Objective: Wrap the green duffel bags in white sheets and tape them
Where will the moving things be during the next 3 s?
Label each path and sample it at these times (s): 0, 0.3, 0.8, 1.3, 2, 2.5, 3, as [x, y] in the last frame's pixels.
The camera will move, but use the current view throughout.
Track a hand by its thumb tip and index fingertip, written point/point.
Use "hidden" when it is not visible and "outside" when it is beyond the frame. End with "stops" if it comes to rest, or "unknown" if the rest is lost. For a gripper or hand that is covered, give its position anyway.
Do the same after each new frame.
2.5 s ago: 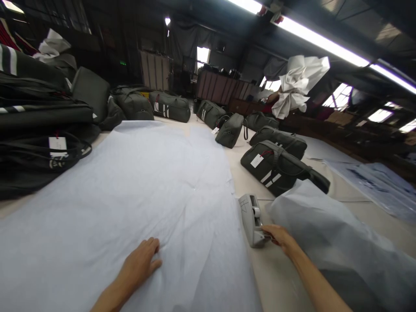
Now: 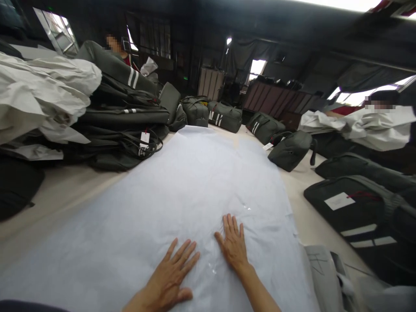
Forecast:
white wrapping sheet: [195, 221] [195, 221] [195, 221] [172, 254] [170, 263] [168, 258] [149, 303]
left hand: [193, 297]/[200, 255] [212, 248]/[213, 221] [176, 290]/[181, 257] outside [95, 289]/[102, 288] outside outside
right hand: [217, 232]/[224, 216] [224, 205]/[228, 195] [257, 287]/[257, 292] outside outside outside outside

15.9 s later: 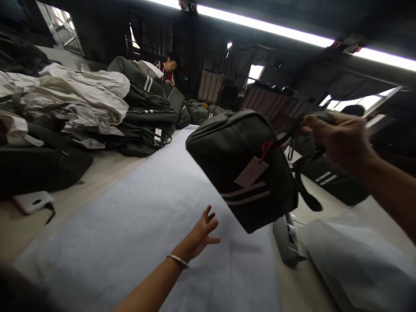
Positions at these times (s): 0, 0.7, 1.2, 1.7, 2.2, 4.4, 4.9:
green duffel bag with white stripes and tag: hidden [202, 194] [203, 202] [208, 206] [198, 208] hidden hidden
left hand: [217, 220]/[214, 208] [190, 227]/[195, 222] [184, 231]/[193, 220] [187, 232]/[198, 222] [181, 241]/[188, 236] unknown

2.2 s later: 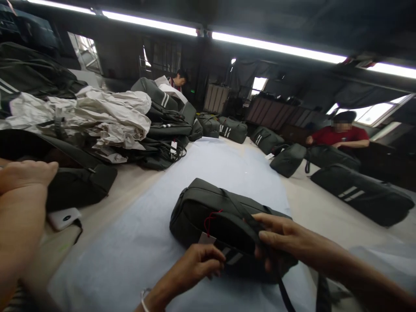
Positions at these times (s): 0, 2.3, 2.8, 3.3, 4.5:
green duffel bag with white stripes and tag: [229, 230] hidden hidden [228, 244] [228, 244]
white wrapping sheet: [156, 234] [156, 234] [156, 234] [217, 174] [224, 211]
right hand: [257, 234]/[243, 226] [247, 174]/[246, 176] [246, 175]/[245, 173] [257, 167]/[259, 169] [292, 265]/[281, 259]

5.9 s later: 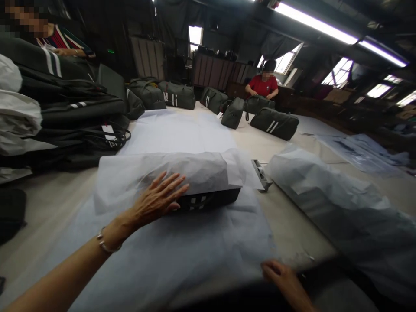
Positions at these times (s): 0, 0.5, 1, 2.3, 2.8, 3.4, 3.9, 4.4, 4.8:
white wrapping sheet: [182, 173] [181, 173] [189, 254] [189, 238] [200, 197] [194, 183] [191, 181] [187, 176] [193, 182]
left hand: [177, 202]/[188, 190] outside [173, 311]/[173, 309] unknown
right hand: [262, 266]/[260, 271] [247, 301]/[241, 299] outside [312, 281]/[290, 264] [267, 192]/[259, 198] [226, 139]/[225, 146] [222, 143]/[223, 147] unknown

